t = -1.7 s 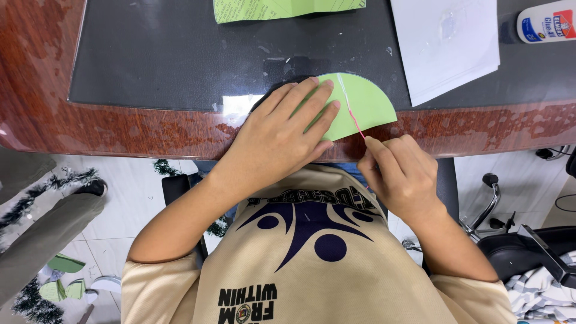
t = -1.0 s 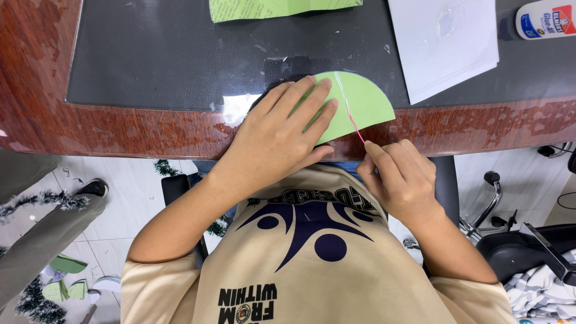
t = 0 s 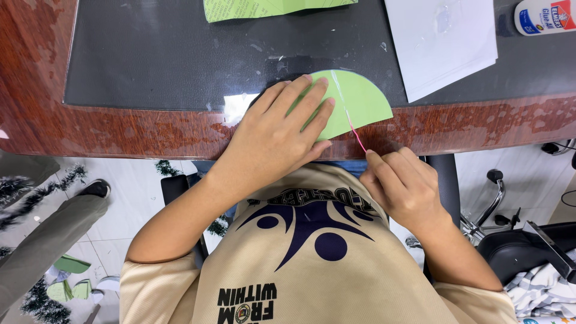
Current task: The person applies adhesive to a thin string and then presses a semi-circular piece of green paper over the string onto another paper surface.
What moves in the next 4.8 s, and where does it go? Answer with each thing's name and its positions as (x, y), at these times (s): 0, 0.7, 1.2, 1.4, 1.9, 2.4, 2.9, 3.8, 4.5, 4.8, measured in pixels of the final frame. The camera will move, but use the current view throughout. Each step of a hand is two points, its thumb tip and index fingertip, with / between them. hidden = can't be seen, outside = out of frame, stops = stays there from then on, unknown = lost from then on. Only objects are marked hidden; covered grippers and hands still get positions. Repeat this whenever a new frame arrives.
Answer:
thin pink string: (358, 140) (389, 135) (422, 102) (425, 84) (420, 85) (411, 86) (386, 130) (356, 136) (354, 141) (356, 145)
left hand: (327, 144)/(326, 99) (353, 144)/(347, 95) (378, 132)/(384, 75) (383, 133)/(388, 68) (383, 137)/(381, 73) (380, 134)/(380, 72) (341, 144)/(342, 79) (327, 144)/(322, 95) (326, 142)/(319, 98) (325, 142)/(318, 98)
right hand: (373, 160)/(369, 152) (408, 158)/(406, 149) (434, 128)/(437, 117) (435, 109)/(439, 100) (432, 112)/(434, 98) (423, 113)/(427, 102) (405, 153)/(404, 142) (374, 155)/(368, 147) (373, 159)/(366, 152) (374, 166)/(369, 159)

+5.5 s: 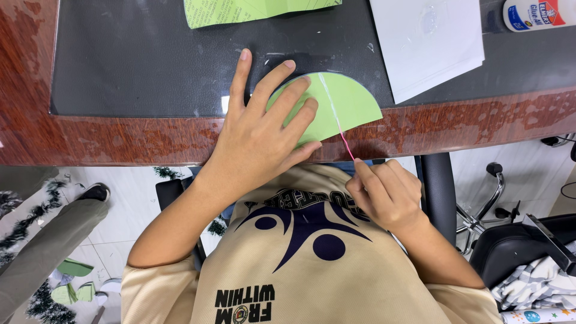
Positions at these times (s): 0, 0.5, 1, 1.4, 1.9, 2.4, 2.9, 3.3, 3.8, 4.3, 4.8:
thin pink string: (347, 147) (347, 147) (356, 151) (347, 150) (346, 150) (349, 154) (353, 148) (352, 149) (353, 154) (350, 155) (402, 125)
left hand: (317, 145)/(310, 106) (317, 146)/(309, 107) (313, 144)/(311, 119) (312, 144)/(312, 122) (310, 143)/(309, 119) (310, 141)/(308, 119) (311, 140)/(308, 121) (314, 139)/(309, 121) (310, 139)/(308, 121) (310, 140)/(307, 121) (335, 130)/(331, 102)
right hand: (366, 166)/(359, 159) (365, 168)/(358, 159) (372, 169)/(365, 164) (362, 167)/(352, 166) (358, 167)/(351, 166) (366, 175)/(358, 173) (368, 164)/(368, 159) (368, 167)/(367, 161) (372, 172)/(370, 166) (369, 174)/(367, 168) (415, 146)/(420, 138)

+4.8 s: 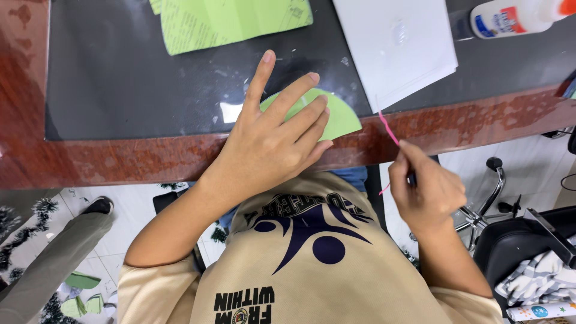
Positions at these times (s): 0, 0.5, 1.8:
thin pink string: (390, 131) (403, 76) (341, 154)
left hand: (322, 141)/(316, 115) (342, 133)/(340, 82) (301, 150)/(298, 131)
right hand: (404, 150)/(407, 142) (421, 96)/(422, 89) (362, 170)/(359, 165)

